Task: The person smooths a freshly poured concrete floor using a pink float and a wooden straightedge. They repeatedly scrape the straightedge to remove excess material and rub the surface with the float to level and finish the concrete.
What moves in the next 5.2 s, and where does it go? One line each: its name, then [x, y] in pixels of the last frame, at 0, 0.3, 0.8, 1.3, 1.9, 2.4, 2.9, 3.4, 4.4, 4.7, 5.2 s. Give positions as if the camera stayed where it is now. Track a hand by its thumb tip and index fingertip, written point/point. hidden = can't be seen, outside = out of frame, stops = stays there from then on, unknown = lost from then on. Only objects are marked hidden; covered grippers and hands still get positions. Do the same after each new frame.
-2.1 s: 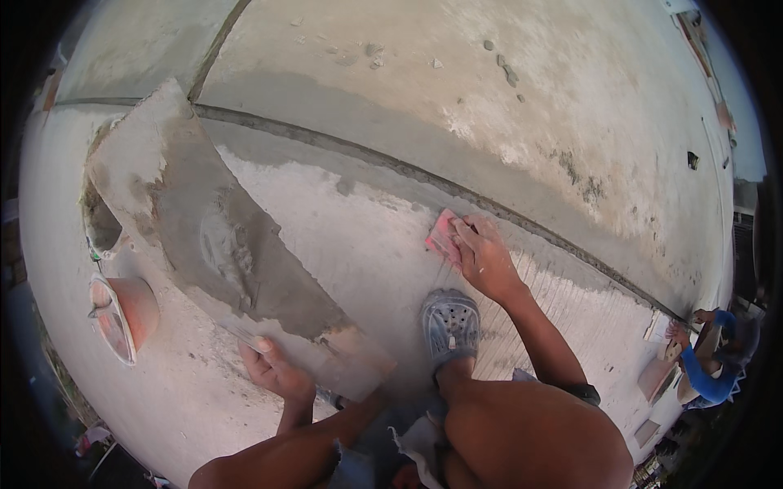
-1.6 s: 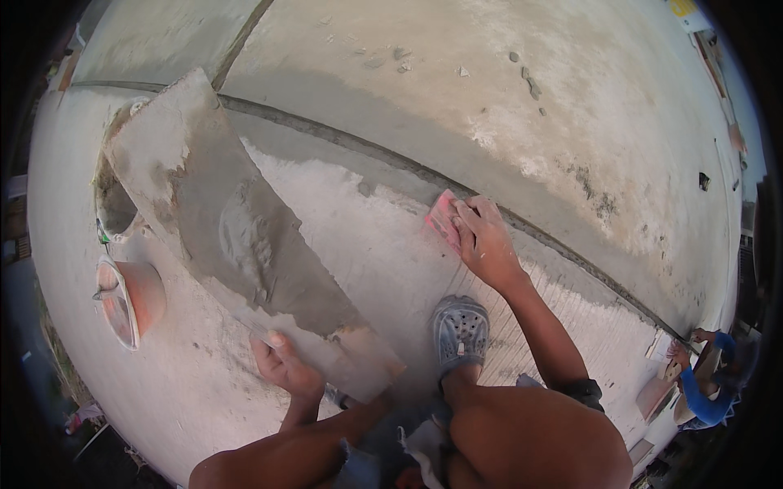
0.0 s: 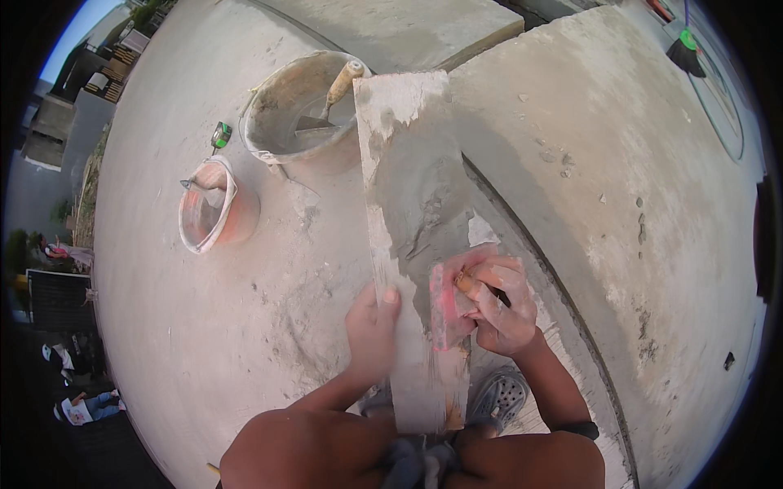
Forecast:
pink hand float: [459, 296] [540, 299] [476, 292] [533, 268] [479, 304] [536, 315] [465, 325] [558, 337] [507, 287] [508, 288] [508, 277]
mortar-covered wooden board: [416, 238] [391, 221] [406, 174] [372, 223] [425, 250] [386, 223] [448, 217] [387, 231] [360, 238] [368, 232] [375, 228]
left hand: [384, 289]/[393, 278] [373, 292]/[383, 284] [405, 322]/[398, 305] [368, 314]/[375, 301] [396, 300]/[403, 291] [379, 304]/[380, 288] [418, 310]/[417, 298] [370, 309]/[370, 294] [357, 307]/[351, 296] [363, 309]/[356, 295] [371, 309]/[362, 295]
right hand: [471, 298]/[467, 275] [550, 284]/[545, 265] [498, 277]/[491, 257] [544, 246]/[525, 228] [482, 326]/[477, 287] [537, 298]/[528, 279] [485, 307]/[474, 282] [567, 322]/[553, 309] [509, 277]/[507, 260] [508, 283]/[507, 266] [506, 274]/[508, 264]

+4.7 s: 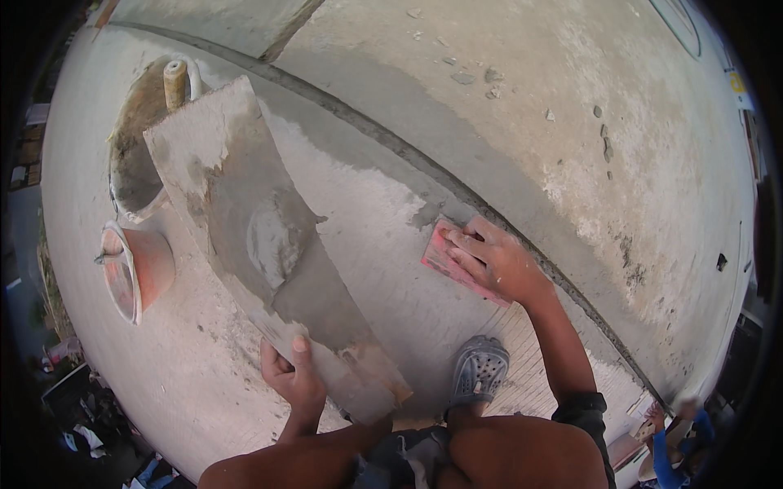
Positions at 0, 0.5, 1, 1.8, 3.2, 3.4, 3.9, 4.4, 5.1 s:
pink hand float: [460, 259] [457, 247] [431, 228] [409, 238] [360, 179] [356, 220] [406, 288] [444, 317] [445, 345]
mortar-covered wooden board: [272, 247] [277, 240] [275, 237] [275, 232] [255, 236] [252, 242] [325, 234] [271, 233] [190, 232]
left hand: [294, 340]/[286, 321] [301, 340]/[291, 320] [306, 340]/[297, 322] [305, 339]/[298, 325] [289, 337]/[276, 317] [286, 336]/[273, 319] [306, 300]/[311, 278] [270, 323]/[272, 293] [219, 336]/[217, 315]
right hand: [459, 253]/[453, 232] [453, 244]/[453, 228] [429, 218]/[426, 202] [408, 226]/[406, 209] [351, 170]/[355, 156] [352, 201]/[352, 184] [411, 299]/[403, 259] [446, 294]/[434, 270] [443, 322]/[423, 298]

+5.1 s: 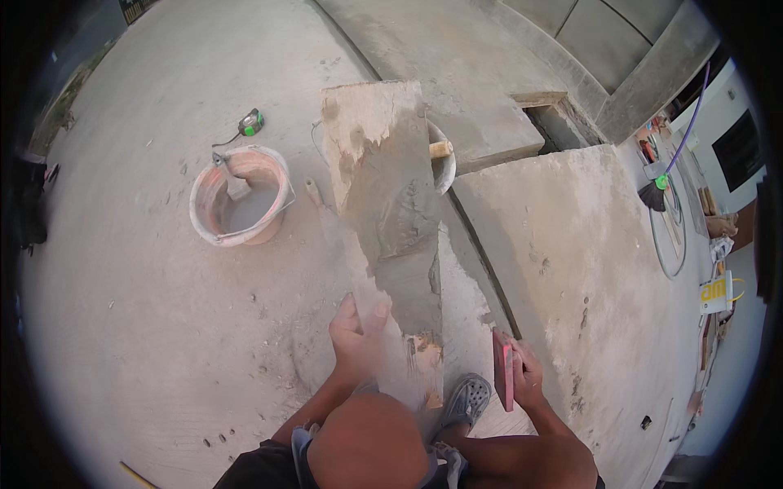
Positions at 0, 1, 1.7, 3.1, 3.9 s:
pink hand float: [504, 370] [511, 291] [434, 124] [390, 166] [431, 153]
mortar-covered wooden board: [391, 232] [346, 159] [369, 164] [356, 162] [356, 168]
left hand: [389, 307]/[386, 294] [341, 142]/[324, 146] [395, 296]/[397, 299] [312, 243]/[316, 244] [306, 238]/[310, 239]
right hand: [508, 357]/[504, 341] [524, 275]/[504, 272] [428, 129]/[438, 122] [392, 177]/[395, 175] [421, 142]/[419, 137]

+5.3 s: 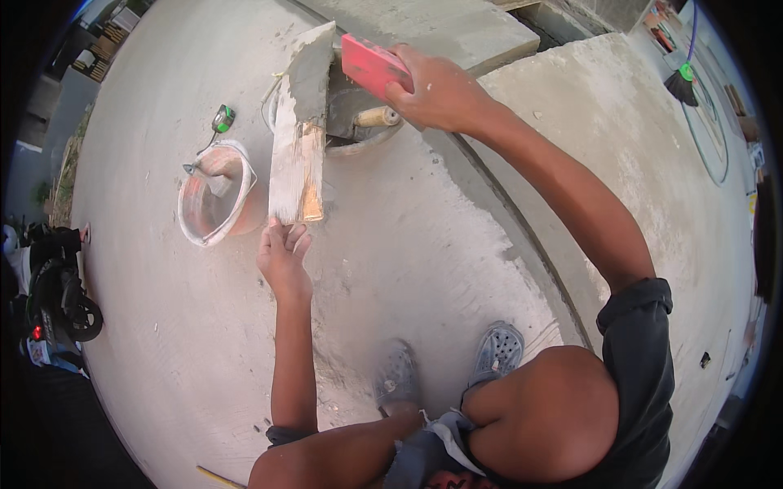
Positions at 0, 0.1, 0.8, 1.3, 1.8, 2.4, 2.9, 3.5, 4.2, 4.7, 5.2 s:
pink hand float: [377, 70] [390, 81] [420, 334] [451, 311] [483, 127] [448, 124] [460, 143] [468, 144] [533, 213] [506, 192] [506, 181]
left hand: [268, 225]/[280, 221] [271, 226]/[283, 223] [300, 273]/[299, 262] [379, 278]/[378, 265] [439, 228]/[410, 172] [440, 236]/[408, 175] [441, 236]/[409, 173] [442, 232]/[409, 172] stops
right hand: [399, 93]/[396, 63] [413, 113]/[412, 76] [440, 344]/[433, 308] [478, 300]/[442, 295] [489, 113]/[476, 113] [451, 108]/[453, 120] [460, 126]/[462, 136] [471, 128]/[470, 134] [534, 196]/[529, 201] [507, 176]/[504, 183] [510, 166]/[505, 171]

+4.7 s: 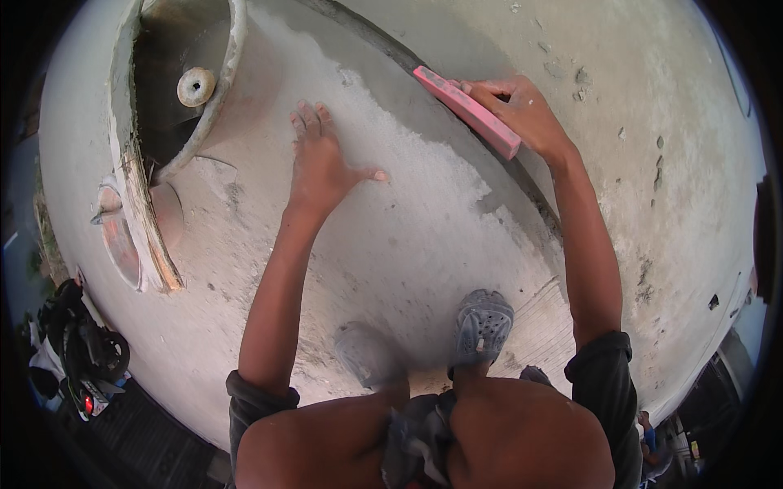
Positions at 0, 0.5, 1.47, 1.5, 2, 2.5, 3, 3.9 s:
pink hand float: [467, 112] [466, 95] [506, 139] [496, 131] [576, 223] [473, 115] [532, 174] [574, 233]
left hand: [383, 179]/[315, 107] [379, 179]/[313, 108] [379, 180]/[314, 109] [380, 179]/[315, 109] [383, 173]/[318, 103] [412, 210]/[349, 134] [410, 212]/[348, 136] [402, 211]/[342, 137]
right hand: [465, 90]/[463, 95] [468, 74]/[463, 77] [512, 121]/[503, 116] [500, 110]/[493, 107] [577, 205]/[566, 198] [477, 94]/[470, 88] [529, 151]/[520, 147] [577, 216]/[566, 207]

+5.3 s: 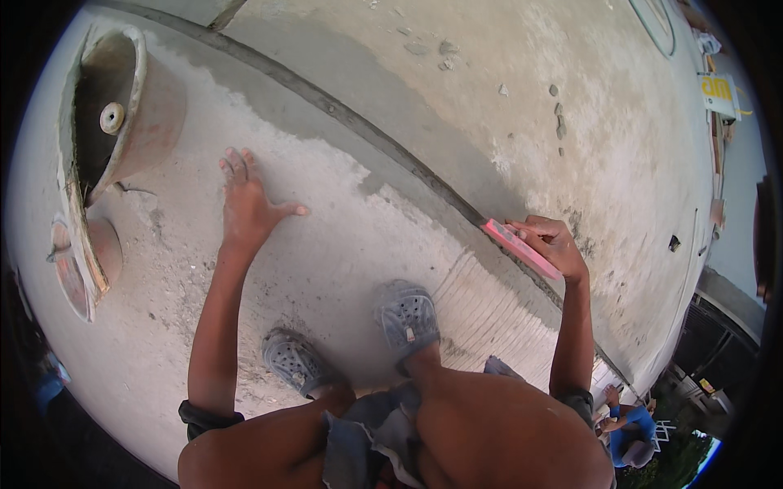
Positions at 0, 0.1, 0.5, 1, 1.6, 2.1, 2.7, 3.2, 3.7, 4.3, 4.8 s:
pink hand float: [521, 248] [508, 237] [518, 252] [490, 224] [523, 251] [497, 232] [452, 281] [403, 300] [392, 297] [394, 262] [401, 273]
right hand: [518, 233]/[510, 223] [504, 218]/[496, 208] [515, 236]/[507, 227] [488, 205]/[479, 195] [519, 235]/[512, 226] [495, 217]/[487, 206] [461, 281]/[449, 272] [413, 288]/[404, 275] [403, 290]/[388, 272] [408, 263]/[401, 240] [415, 262]/[406, 244]

